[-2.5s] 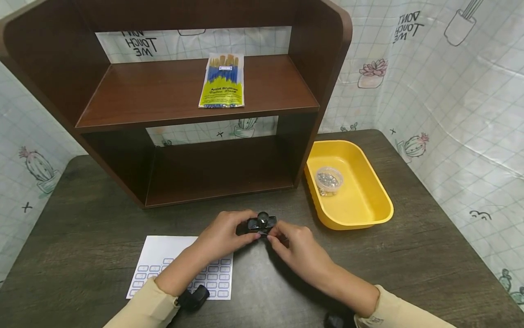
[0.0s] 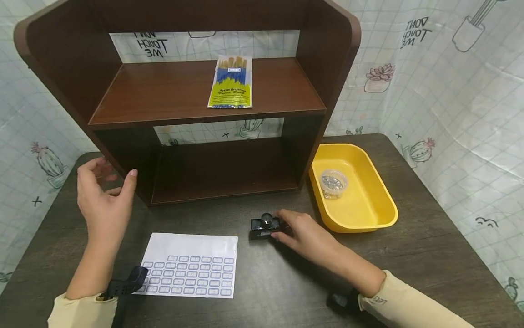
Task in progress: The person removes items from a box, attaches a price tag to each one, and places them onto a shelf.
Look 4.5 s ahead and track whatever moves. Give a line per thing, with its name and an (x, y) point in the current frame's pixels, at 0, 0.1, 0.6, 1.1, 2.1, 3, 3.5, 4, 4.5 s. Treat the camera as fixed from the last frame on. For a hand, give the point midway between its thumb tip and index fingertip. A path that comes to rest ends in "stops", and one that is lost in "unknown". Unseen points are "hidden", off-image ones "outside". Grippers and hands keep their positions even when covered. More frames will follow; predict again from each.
small black webcam: (266, 226) (266, 226) (249, 216) (213, 191) (197, 183) stops
right hand: (280, 228) (280, 227) (264, 217) (230, 191) (214, 181) (242, 204) (333, 186) (340, 181) (346, 179)

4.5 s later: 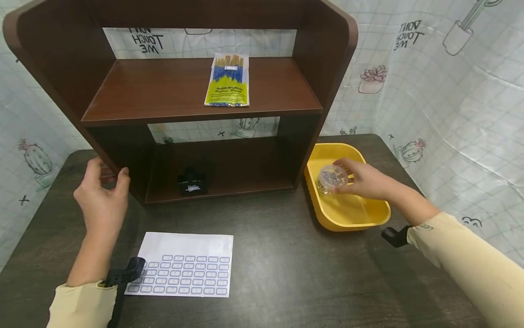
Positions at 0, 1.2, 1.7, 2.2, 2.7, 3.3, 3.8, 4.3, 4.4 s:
clear round jar of metal pieces: (332, 179) (266, 228) (261, 232) (262, 234) (264, 243) stops
white sheet of price labels: (183, 264) (183, 264) (183, 264) (183, 264) (181, 268) (212, 264) (252, 232) (240, 216) (241, 211)
small blue-bordered price label: (167, 258) (167, 258) (167, 258) (167, 258) (167, 259) (192, 261) (231, 226) (237, 219) (239, 217)
left hand: (129, 162) (130, 163) (143, 194) (170, 241) (178, 242) (202, 245) (231, 212) (246, 220) (246, 218)
right hand: (340, 178) (275, 227) (269, 230) (268, 230) (272, 223) (260, 227) (277, 206) (276, 197) (271, 203)

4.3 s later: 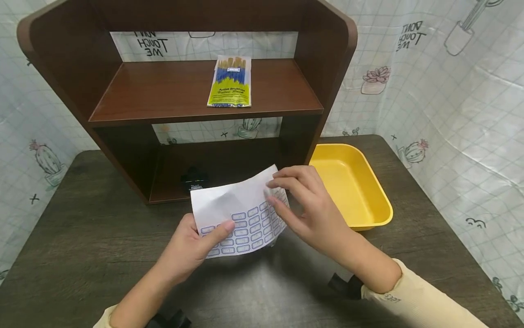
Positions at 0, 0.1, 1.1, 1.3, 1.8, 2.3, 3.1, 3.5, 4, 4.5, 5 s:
white sheet of price labels: (241, 214) (242, 210) (230, 214) (227, 216) (220, 213) (185, 277) (189, 282) stops
small blue-bordered price label: (238, 217) (240, 215) (240, 212) (239, 212) (247, 212) (275, 210) (278, 231) (277, 240) (271, 247) stops
left hand: (247, 218) (247, 217) (241, 212) (240, 211) (216, 205) (183, 236) (186, 241) (237, 230) (269, 228) stops
right hand: (276, 196) (271, 202) (257, 215) (256, 217) (267, 219) (292, 214) (292, 234) (290, 242) (286, 250) stops

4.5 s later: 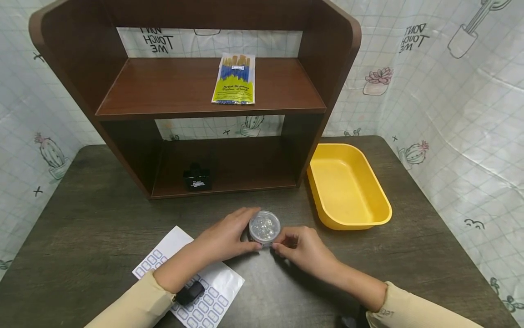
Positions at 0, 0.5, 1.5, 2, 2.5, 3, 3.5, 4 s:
clear round jar of metal pieces: (264, 228) (266, 230) (264, 228) (266, 228) (264, 228) (261, 228) (256, 183) (248, 172)
small blue-bordered price label: (269, 244) (268, 245) (266, 244) (266, 245) (262, 245) (262, 243) (259, 195) (252, 183)
left hand: (270, 226) (272, 226) (272, 227) (271, 225) (198, 188) (139, 156) (141, 160) (141, 160)
right hand: (283, 248) (282, 247) (278, 226) (276, 225) (274, 226) (274, 225) (272, 183) (264, 171)

